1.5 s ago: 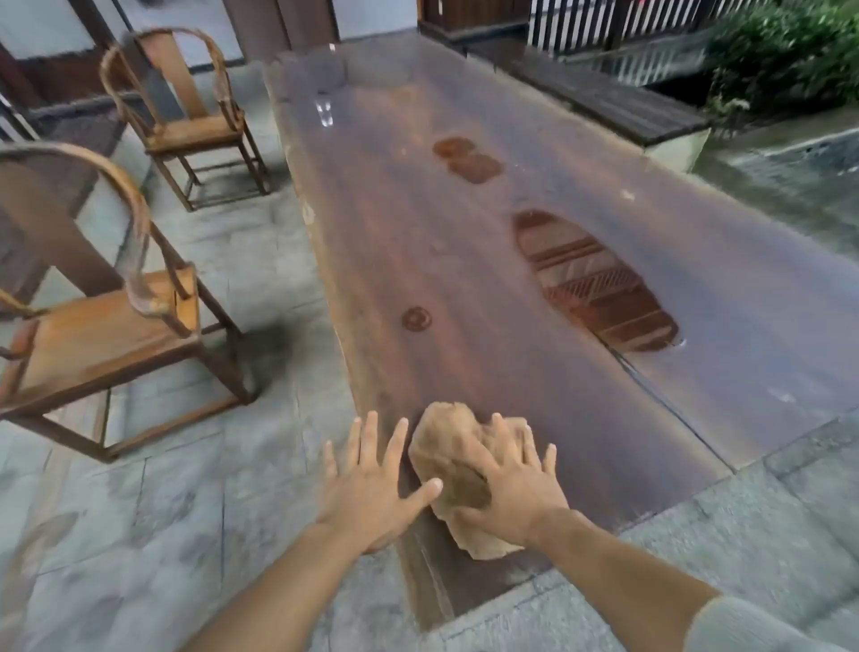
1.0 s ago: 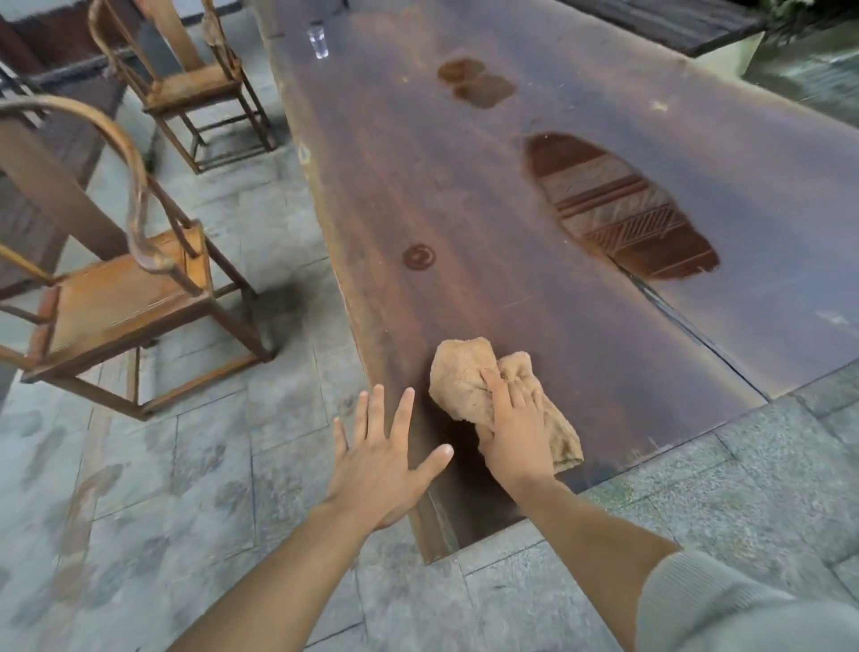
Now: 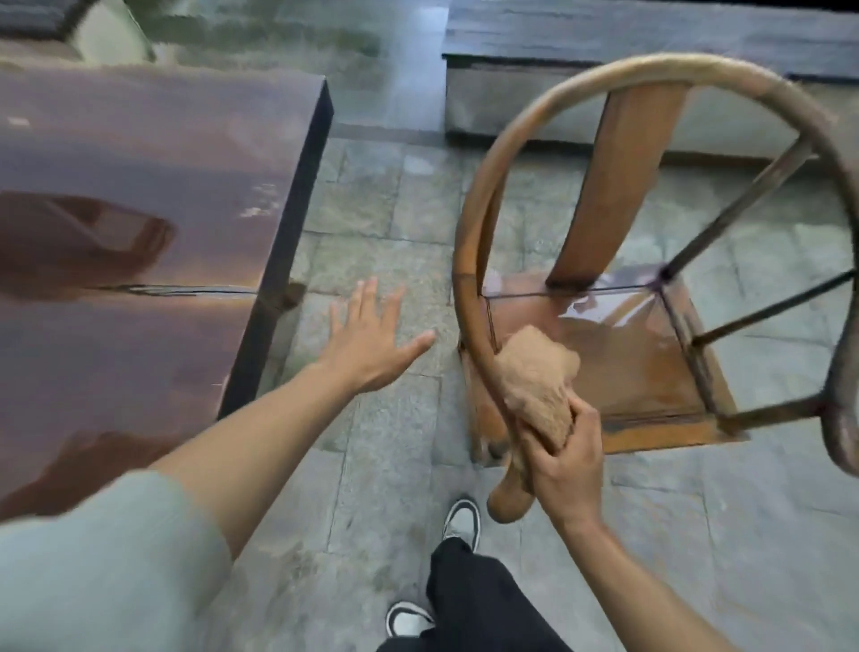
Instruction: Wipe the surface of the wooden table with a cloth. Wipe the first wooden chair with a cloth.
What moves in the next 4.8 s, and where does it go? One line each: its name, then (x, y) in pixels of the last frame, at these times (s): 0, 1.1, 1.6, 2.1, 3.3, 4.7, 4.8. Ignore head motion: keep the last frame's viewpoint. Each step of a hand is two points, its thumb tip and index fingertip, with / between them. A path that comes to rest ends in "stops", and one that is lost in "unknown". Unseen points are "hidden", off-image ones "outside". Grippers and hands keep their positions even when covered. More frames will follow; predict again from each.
tan cleaning cloth: (537, 383) (468, 278) (505, 147) (611, 51) (806, 88) outside outside
left hand: (431, 332)/(397, 283) (522, 151)/(530, 144) (583, 94)/(620, 85) (691, 62)/(695, 79) (845, 192)/(821, 210) (854, 477)/(858, 456) outside
right hand: (520, 428)/(556, 394) (436, 296)/(493, 281) (466, 143)/(515, 163) (574, 43)/(600, 67) (788, 69)/(788, 92) outside/(839, 451) outside

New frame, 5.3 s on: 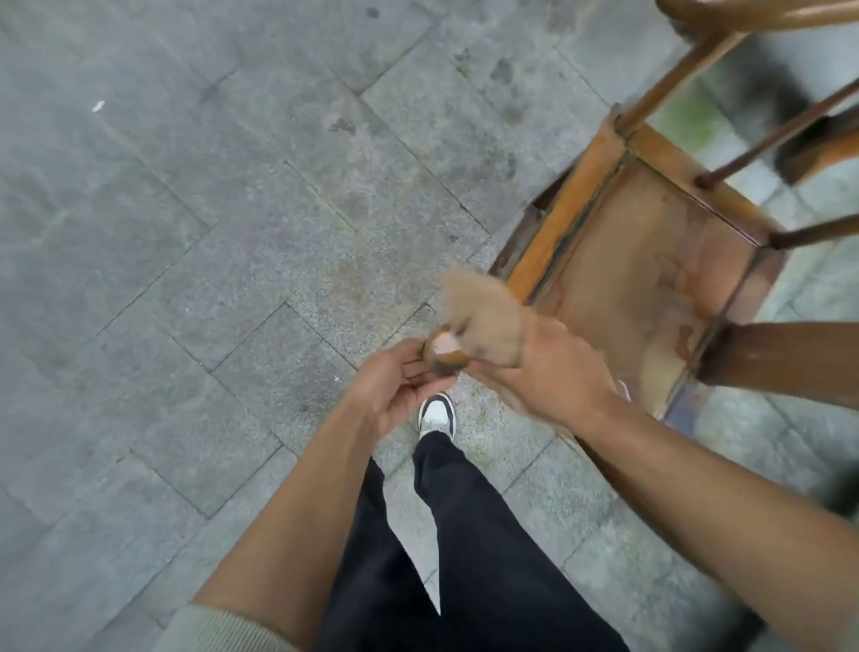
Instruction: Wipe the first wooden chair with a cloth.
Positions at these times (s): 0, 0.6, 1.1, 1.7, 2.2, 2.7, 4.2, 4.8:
tan cleaning cloth: (486, 323) (532, 370) (634, 412) (691, 396) (660, 395) (631, 444) (538, 391) (565, 326)
left hand: (429, 354)/(446, 356) (431, 324)/(437, 342) (517, 324)/(493, 337) (511, 310)/(494, 323) (624, 237)/(626, 236) (682, 269)/(686, 269) (618, 339)/(623, 367) (592, 371)/(598, 410)
right hand: (464, 360)/(503, 325) (519, 397)/(547, 360) (625, 370)/(613, 423) (681, 391)/(734, 410) (635, 374)/(663, 391) (624, 425)/(637, 456) (542, 377)/(540, 409) (569, 309)/(567, 335)

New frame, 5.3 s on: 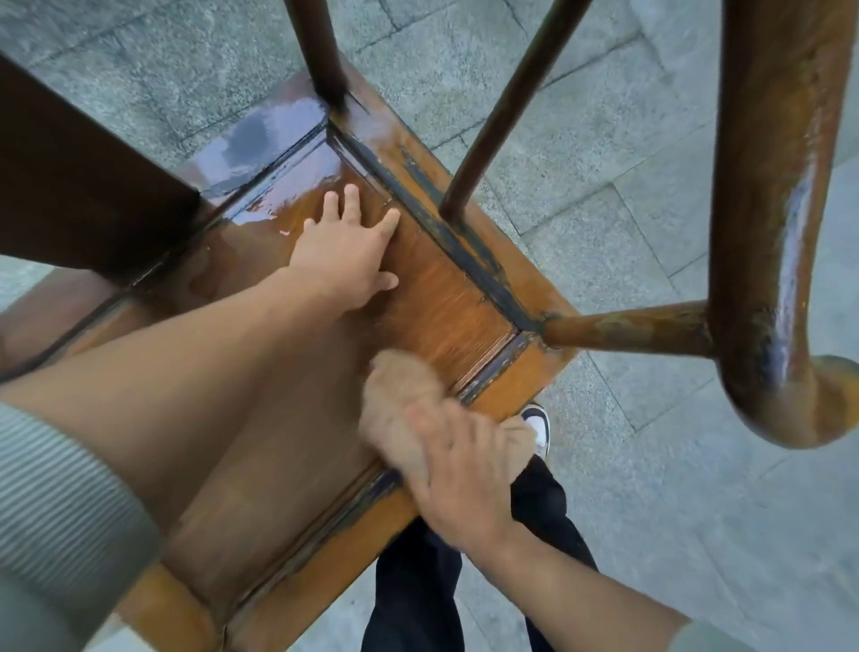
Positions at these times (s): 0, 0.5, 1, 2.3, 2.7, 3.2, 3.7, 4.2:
tan cleaning cloth: (419, 419) (335, 301) (249, 332) (6, 353) (61, 437) (44, 462) (167, 510) (211, 592)
left hand: (394, 275)/(394, 203) (243, 375)/(199, 350) (77, 381)/(54, 357) outside/(7, 441) (2, 524)/(7, 512) (104, 633)/(133, 599) outside/(227, 645) outside
right hand: (412, 455)/(413, 403) (307, 332)/(321, 281) (259, 365)/(220, 321) (40, 387)/outside (55, 485)/(7, 468) (54, 476)/(10, 501) (166, 557)/(109, 554) (242, 625)/(215, 636)

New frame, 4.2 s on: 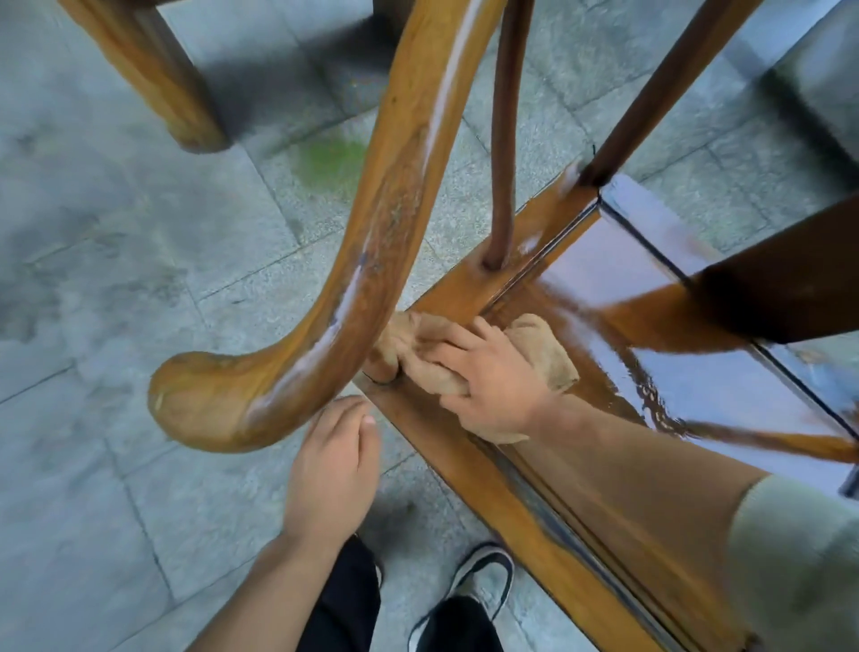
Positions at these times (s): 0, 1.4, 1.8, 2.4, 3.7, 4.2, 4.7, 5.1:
tan cleaning cloth: (470, 366) (568, 526) (487, 498) (457, 427) (447, 455) outside outside outside
left hand: (365, 417)/(370, 400) (360, 420)/(374, 394) (367, 426)/(397, 414) (397, 429)/(415, 402) (406, 467)/(420, 447) outside/(586, 607) outside outside
right hand: (441, 393)/(421, 365) (514, 523)/(547, 469) (435, 538)/(466, 478) (404, 431)/(438, 396) (422, 505)/(448, 451) outside outside outside

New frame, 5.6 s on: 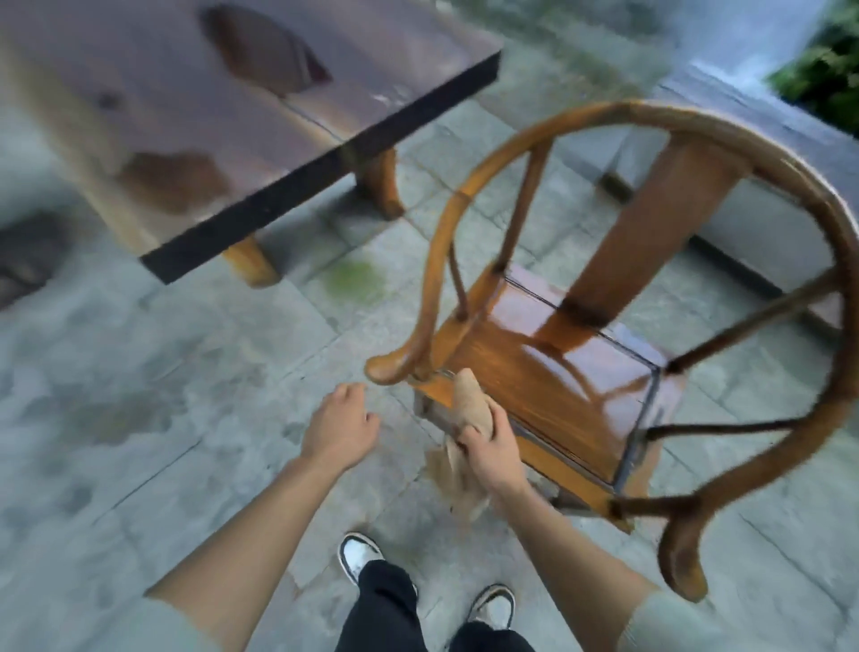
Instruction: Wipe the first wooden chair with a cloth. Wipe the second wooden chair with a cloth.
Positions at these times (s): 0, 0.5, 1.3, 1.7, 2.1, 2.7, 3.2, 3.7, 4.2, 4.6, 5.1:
tan cleaning cloth: (463, 444) (96, 240) outside outside outside outside outside outside outside outside outside
left hand: (370, 412)/(360, 393) (16, 288)/(5, 279) outside outside outside outside outside outside outside outside outside
right hand: (462, 434)/(473, 399) (82, 234)/(78, 185) outside outside outside outside outside outside outside outside outside

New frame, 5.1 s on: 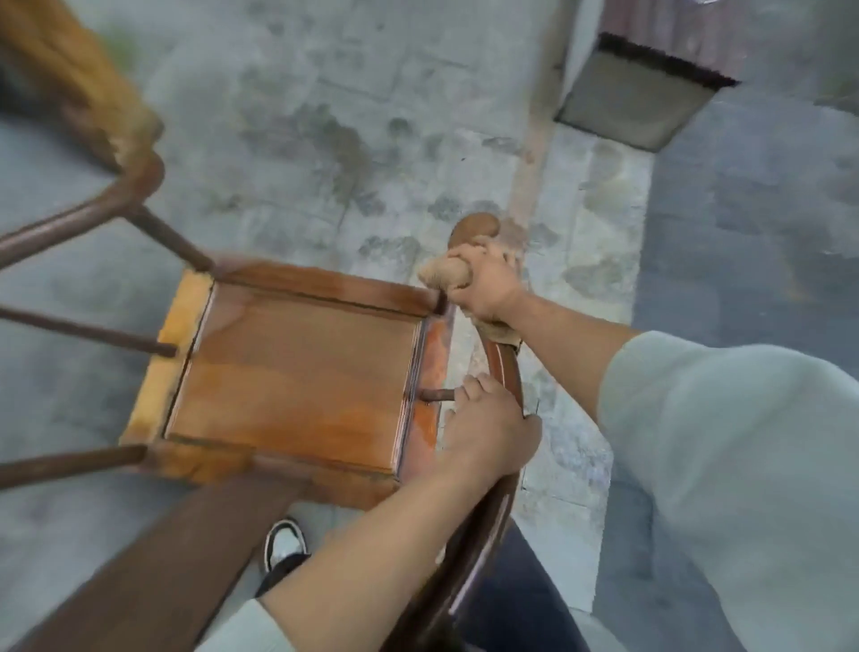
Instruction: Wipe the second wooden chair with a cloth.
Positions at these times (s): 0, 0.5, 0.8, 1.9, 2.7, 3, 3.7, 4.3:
tan cleaning cloth: (467, 282) (464, 217) (474, 210) (204, 299) (194, 306) (199, 311) (173, 404) (178, 448)
left hand: (529, 413)/(482, 380) (510, 328)/(470, 322) (480, 255)/(452, 261) (342, 245)/(322, 271) (342, 259)/(336, 272) (329, 261)/(327, 276) (262, 352)/(256, 368) (262, 496)/(265, 520)
right hand: (451, 297)/(443, 261) (450, 217)/(464, 204) (461, 199)/(479, 196) (220, 301)/(190, 303) (203, 317)/(168, 316) (168, 317)/(153, 301) (150, 419)/(114, 409) (192, 476)/(166, 498)

